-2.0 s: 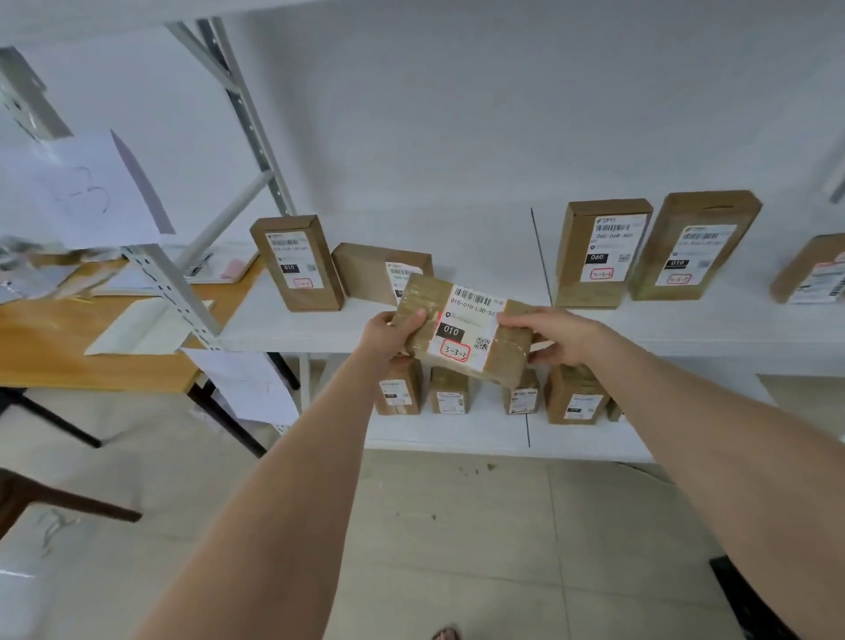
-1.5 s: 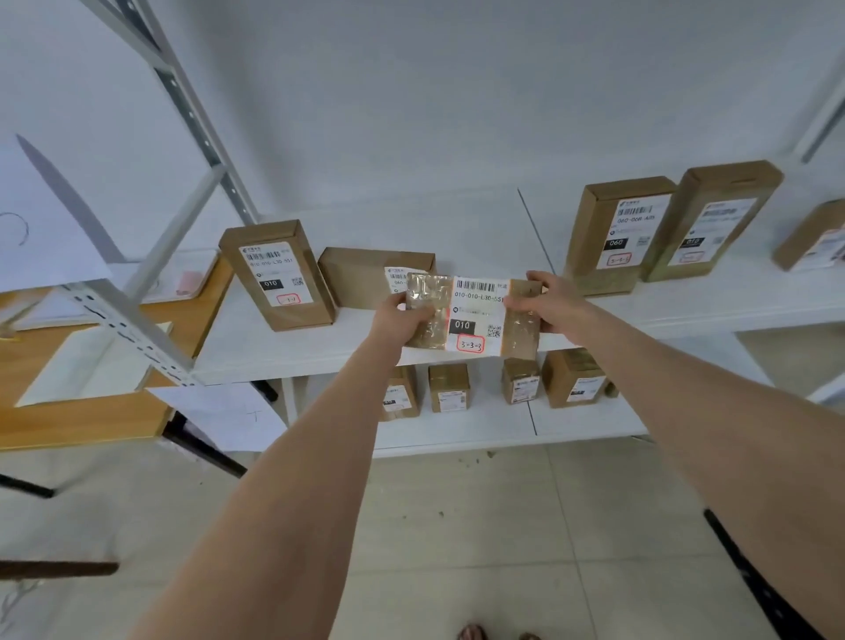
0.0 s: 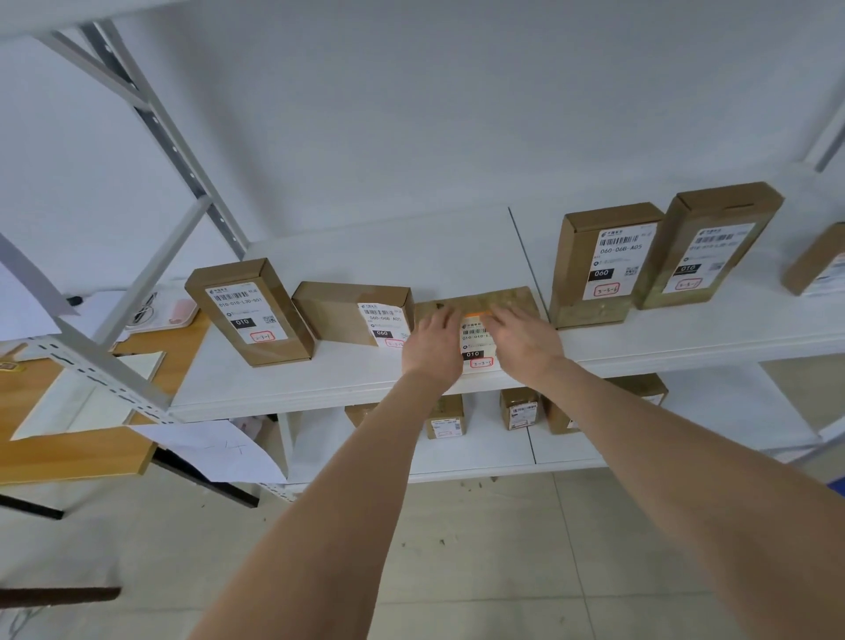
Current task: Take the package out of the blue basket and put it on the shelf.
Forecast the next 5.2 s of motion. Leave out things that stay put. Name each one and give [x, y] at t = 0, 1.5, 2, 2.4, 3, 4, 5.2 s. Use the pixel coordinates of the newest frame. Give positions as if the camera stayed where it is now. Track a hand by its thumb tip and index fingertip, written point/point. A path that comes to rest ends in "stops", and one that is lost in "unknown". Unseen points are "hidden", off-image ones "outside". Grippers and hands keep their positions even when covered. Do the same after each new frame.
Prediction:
wide tape-wrapped cardboard package: [475, 327] [473, 280] [468, 286] stops
left hand: [452, 345]/[457, 306] [456, 306]/[454, 272] [520, 308]/[525, 277] [766, 394]/[793, 355] outside outside outside
right hand: [504, 339]/[485, 308] [496, 299]/[480, 260] [584, 316]/[572, 273] outside outside outside outside

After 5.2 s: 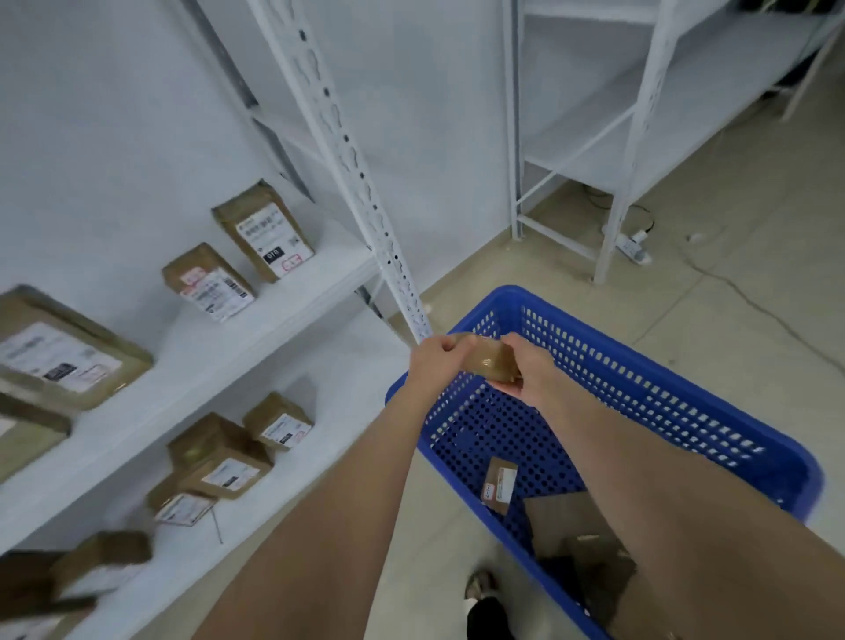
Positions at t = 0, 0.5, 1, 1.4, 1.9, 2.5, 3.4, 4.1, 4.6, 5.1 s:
small upright taped box with 010 label: [490, 359] [290, 373] [10, 484] outside outside [209, 463] [335, 410] [331, 410] [333, 416] [330, 404]
left hand: [472, 332]/[460, 356] [271, 410]/[265, 405] outside outside outside [166, 506]/[166, 477] [327, 426]/[318, 424] [323, 423]/[296, 412] [314, 424]/[315, 398] [309, 410]/[314, 386]
right hand: [499, 335]/[505, 349] [313, 406]/[305, 393] outside/[29, 491] outside outside [230, 489]/[227, 466] [346, 422]/[347, 405] [336, 416]/[346, 381] [345, 408]/[321, 396] [339, 397]/[320, 385]

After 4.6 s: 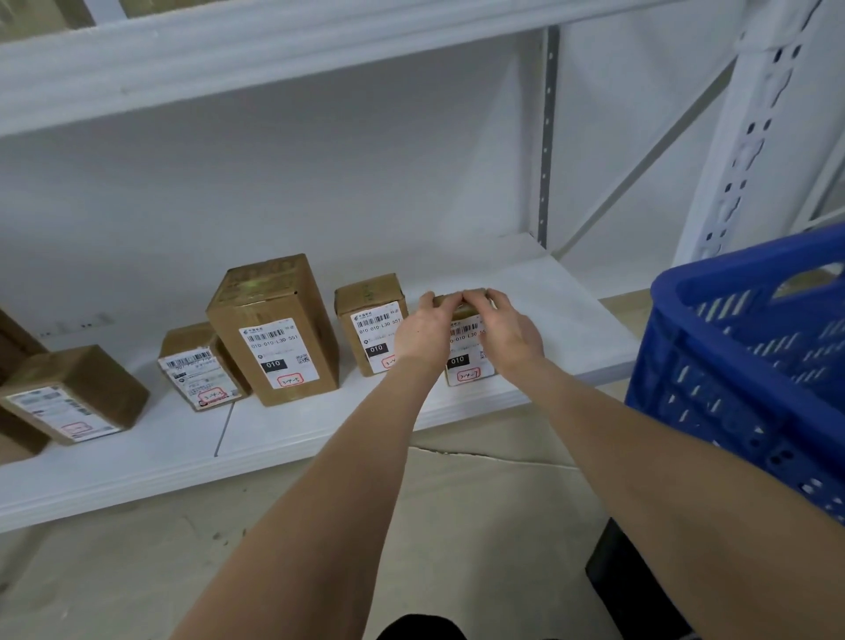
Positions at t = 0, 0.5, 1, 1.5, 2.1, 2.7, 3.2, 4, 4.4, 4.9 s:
small upright taped box with 010 label: [466, 340] [466, 326] [465, 317] stops
left hand: [435, 330]/[455, 290] [435, 311]/[458, 277] [435, 305]/[453, 263] [434, 301]/[439, 257] [604, 126]/[611, 89] outside outside outside outside unknown
right hand: [496, 331]/[466, 293] [490, 313]/[467, 282] [489, 305]/[468, 273] [495, 319]/[502, 255] [696, 114]/[689, 28] unknown

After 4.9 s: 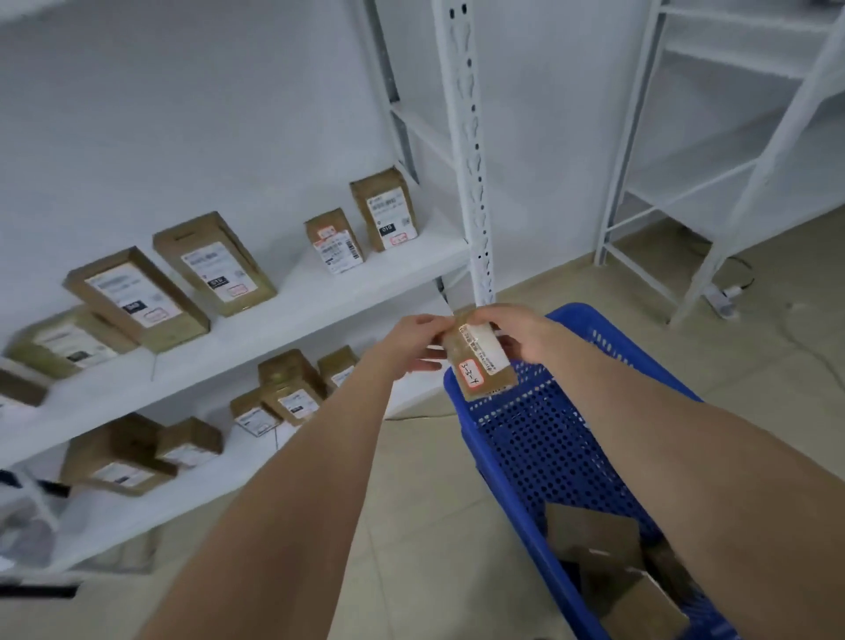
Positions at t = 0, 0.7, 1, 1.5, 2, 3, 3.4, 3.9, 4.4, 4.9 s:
tiny flat cardboard box: [478, 358] [220, 406] [167, 426] [130, 457] [93, 469] [170, 484] [211, 468] [226, 457] [247, 467] [247, 468]
left hand: [456, 320]/[452, 329] [186, 407]/[188, 402] [132, 435]/[134, 432] [91, 476]/[94, 471] [61, 491]/[72, 483] [159, 502]/[156, 499] [199, 483]/[205, 477] [209, 466]/[214, 463] [230, 473]/[233, 478] [232, 475]/[236, 480]
right hand: [465, 322]/[466, 325] [252, 403]/[260, 393] [200, 412]/[204, 404] [160, 435]/[164, 427] [129, 443]/[138, 433] [196, 468]/[201, 459] [233, 456]/[237, 449] [245, 439]/[248, 432] [274, 440]/[268, 439] [274, 443]/[267, 442]

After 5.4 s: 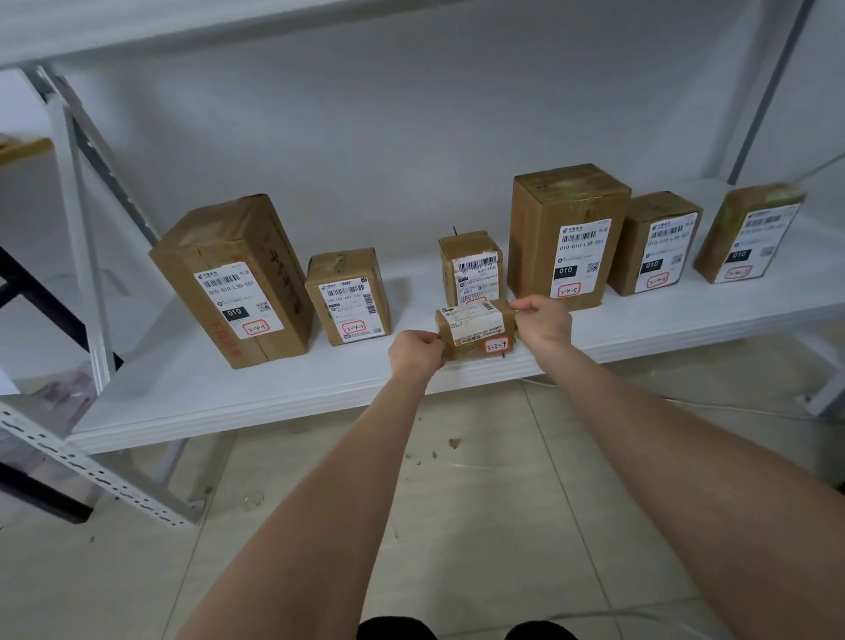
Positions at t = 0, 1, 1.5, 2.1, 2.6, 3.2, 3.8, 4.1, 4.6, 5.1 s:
tiny flat cardboard box: [475, 329] [453, 332] [445, 329] [438, 314] [436, 313] stops
left hand: [432, 349]/[449, 351] [423, 346]/[405, 318] [425, 355]/[435, 319] [417, 337]/[427, 310] [419, 334]/[425, 304] [527, 280]/[537, 254] unknown
right hand: [524, 314]/[509, 303] [484, 332]/[485, 301] [477, 348]/[460, 313] [467, 338]/[450, 302] [471, 336]/[450, 297] [596, 286]/[584, 246] unknown

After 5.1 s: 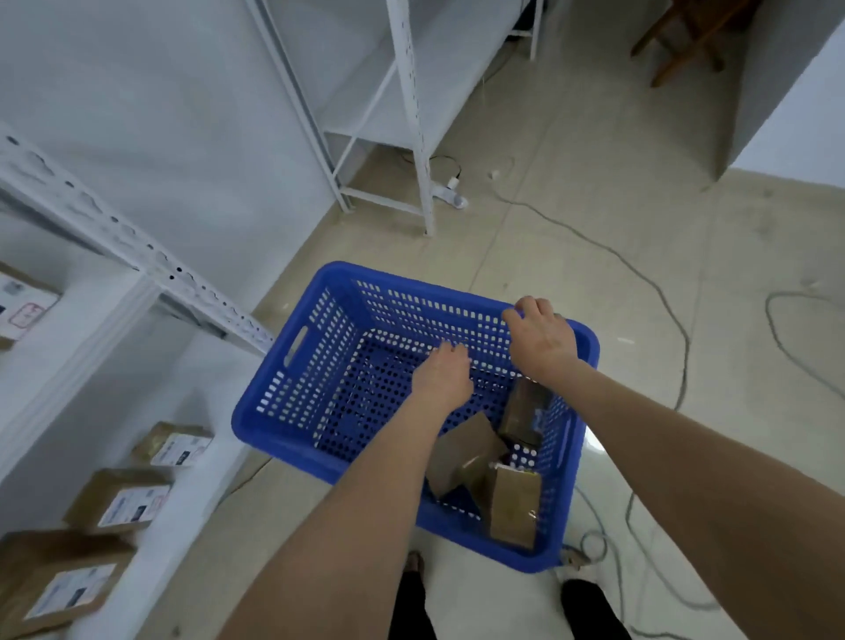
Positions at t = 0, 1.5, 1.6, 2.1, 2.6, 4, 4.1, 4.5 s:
tall cardboard box with white label: [514, 505] [414, 383] [380, 366] outside outside hidden hidden hidden
left hand: [466, 375]/[461, 347] [411, 398]/[390, 407] [387, 391]/[361, 386] [13, 413]/outside unknown
right hand: [520, 337]/[511, 312] [426, 396]/[436, 382] [393, 389]/[396, 375] outside outside outside outside outside

